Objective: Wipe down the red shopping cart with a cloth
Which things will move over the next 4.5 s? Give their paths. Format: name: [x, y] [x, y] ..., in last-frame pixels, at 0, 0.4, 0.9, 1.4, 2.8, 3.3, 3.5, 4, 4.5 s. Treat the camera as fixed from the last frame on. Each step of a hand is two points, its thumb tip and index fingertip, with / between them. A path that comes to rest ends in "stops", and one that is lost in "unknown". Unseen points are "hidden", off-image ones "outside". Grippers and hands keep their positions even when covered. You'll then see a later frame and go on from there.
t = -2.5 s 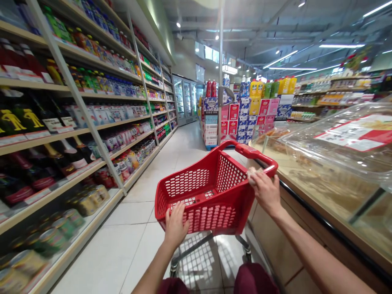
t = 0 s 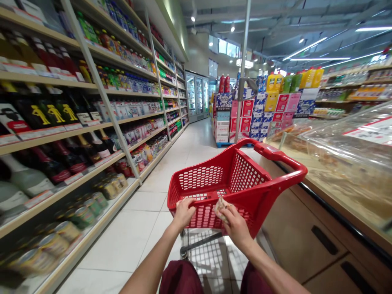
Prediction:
red shopping cart: [224, 196] [226, 194] [220, 190] [218, 187] [222, 190] stops
cream cleaning cloth: [220, 209] [192, 214] [198, 199] [215, 207] [254, 190] [261, 208] [288, 171] [290, 165] [284, 168]
left hand: [192, 208]/[199, 202] [172, 202]/[178, 197] [183, 194]/[188, 192] [199, 193]/[205, 197] [216, 197]/[217, 194] [216, 197]/[217, 194] [216, 197]/[216, 194] [216, 198]/[217, 195] [215, 200]/[215, 195]
right hand: [224, 217]/[217, 211] [195, 223]/[188, 218] [207, 213]/[200, 206] [220, 210]/[214, 209] [264, 205]/[258, 197] [276, 215]/[266, 208] [299, 188]/[292, 179] [299, 170]/[291, 167] [288, 175]/[284, 173]

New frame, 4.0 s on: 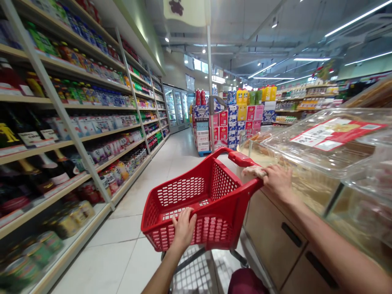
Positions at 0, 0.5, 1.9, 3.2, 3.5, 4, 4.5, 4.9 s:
red shopping cart: [197, 204] [197, 206] [200, 205] [198, 202] [200, 199] [205, 193] [208, 197] [210, 192]
cream cleaning cloth: [255, 171] [251, 174] [231, 188] [217, 191] [206, 201] [204, 214] [218, 231] [201, 224]
left hand: [193, 215]/[195, 211] [192, 217]/[192, 211] [195, 229]/[194, 211] [174, 240]/[170, 220] [175, 242]/[172, 223] [190, 244]/[189, 225] [190, 233]/[189, 227] [195, 232]/[201, 219]
right hand: [262, 175]/[256, 173] [254, 181]/[252, 179] [232, 195]/[227, 189] [220, 198]/[214, 192] [211, 204]/[204, 199] [209, 219]/[201, 211] [227, 240]/[216, 230] [208, 229]/[200, 219]

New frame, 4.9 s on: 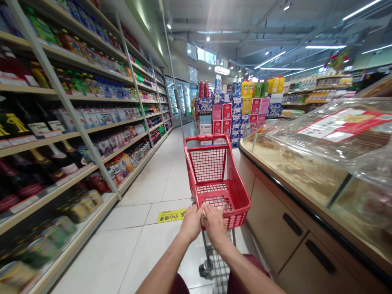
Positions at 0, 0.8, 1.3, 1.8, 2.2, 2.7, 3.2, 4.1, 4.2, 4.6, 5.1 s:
red shopping cart: [213, 183] [209, 188] [210, 192] [210, 192] [210, 192] [210, 192] [211, 190] [211, 191] [210, 189] stops
cream cleaning cloth: [204, 212] [231, 208] [208, 230] [213, 240] [202, 244] [208, 242] [221, 224] [226, 226] [220, 230] [206, 250] [225, 218]
left hand: [198, 219]/[204, 208] [191, 224]/[198, 216] [206, 233]/[207, 225] [214, 251]/[209, 240] [201, 243]/[203, 242] [184, 228]/[185, 218] [195, 229]/[197, 212] [189, 232]/[195, 212] stops
right hand: [211, 217]/[203, 208] [235, 218]/[228, 209] [218, 234]/[215, 217] [218, 233]/[214, 226] [211, 247]/[199, 236] [204, 242]/[197, 242] [224, 235]/[215, 227] [229, 234]/[220, 230] [223, 237]/[214, 233] [208, 245]/[201, 242] [230, 233]/[220, 226]

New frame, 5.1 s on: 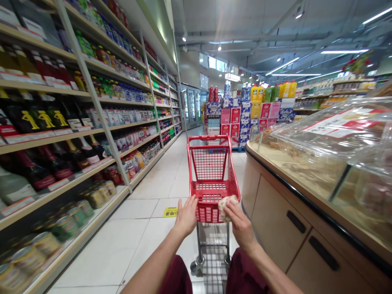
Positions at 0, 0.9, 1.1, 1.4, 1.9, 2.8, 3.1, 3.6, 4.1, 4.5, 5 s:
cream cleaning cloth: [227, 207] [225, 233] [224, 217] [213, 215] [228, 201] [238, 205] [233, 202] [233, 202] [234, 203] [238, 203] [231, 206]
left hand: [193, 216]/[199, 200] [199, 221]/[205, 204] [208, 216]/[207, 202] [214, 211]/[216, 216] [196, 215]/[198, 199] [201, 222]/[203, 202] [197, 222]/[199, 203] [196, 225]/[200, 204] [198, 225]/[201, 204] [197, 229]/[201, 205] [197, 232]/[200, 205]
right hand: [231, 220]/[222, 213] [231, 225]/[222, 224] [234, 213]/[227, 205] [217, 224]/[215, 211] [225, 203]/[217, 195] [241, 211]/[235, 201] [236, 209]/[230, 197] [233, 208]/[228, 200] [235, 211]/[230, 201] [237, 211]/[232, 201] [231, 215]/[226, 204]

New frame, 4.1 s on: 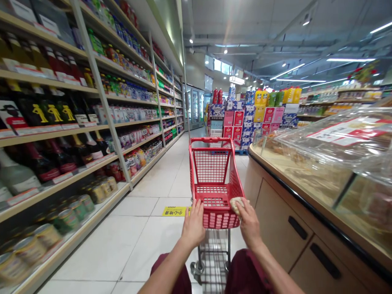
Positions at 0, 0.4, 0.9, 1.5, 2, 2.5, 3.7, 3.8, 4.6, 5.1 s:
cream cleaning cloth: [236, 204] [240, 205] [233, 207] [212, 212] [201, 206] [196, 207] [200, 207] [207, 212] [203, 211] [203, 210]
left hand: [200, 224]/[203, 204] [198, 228]/[202, 205] [198, 231]/[202, 205] [201, 227]/[203, 204] [199, 209]/[204, 202] [198, 212]/[202, 204] [202, 211]/[206, 204] [205, 214]/[209, 206] [202, 213]/[206, 206] [200, 208]/[201, 208]
right hand: [237, 212]/[232, 203] [239, 212]/[234, 202] [233, 216]/[227, 205] [220, 222]/[214, 203] [231, 215]/[229, 201] [227, 218]/[227, 204] [228, 223]/[227, 209] [228, 224]/[227, 210] [228, 224]/[227, 210] [224, 221]/[221, 211]

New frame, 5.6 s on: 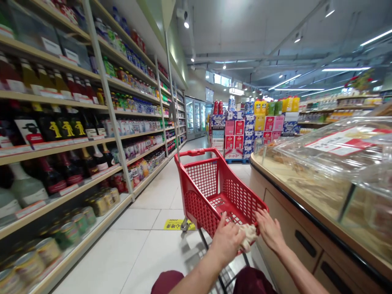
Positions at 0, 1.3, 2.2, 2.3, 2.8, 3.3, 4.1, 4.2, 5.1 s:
red shopping cart: [216, 198] [208, 209] [213, 214] [213, 216] [213, 213] [214, 214] [213, 213] [213, 213] [209, 212]
cream cleaning cloth: [247, 235] [194, 205] [205, 209] [195, 202] [181, 194] [189, 201] [185, 195] [204, 209] [203, 214]
left hand: [242, 238]/[244, 236] [185, 207]/[192, 201] [194, 208]/[202, 204] [186, 205]/[193, 200] [178, 202]/[184, 195] [186, 206]/[193, 198] [185, 202]/[189, 195] [198, 211]/[204, 204] [199, 218]/[203, 203]
right hand: [256, 217]/[252, 213] [229, 223]/[227, 215] [243, 221]/[244, 219] [244, 221]/[244, 219] [242, 220]/[242, 217] [241, 222]/[241, 218] [242, 225]/[241, 221] [242, 225]/[241, 220] [204, 219]/[204, 203]

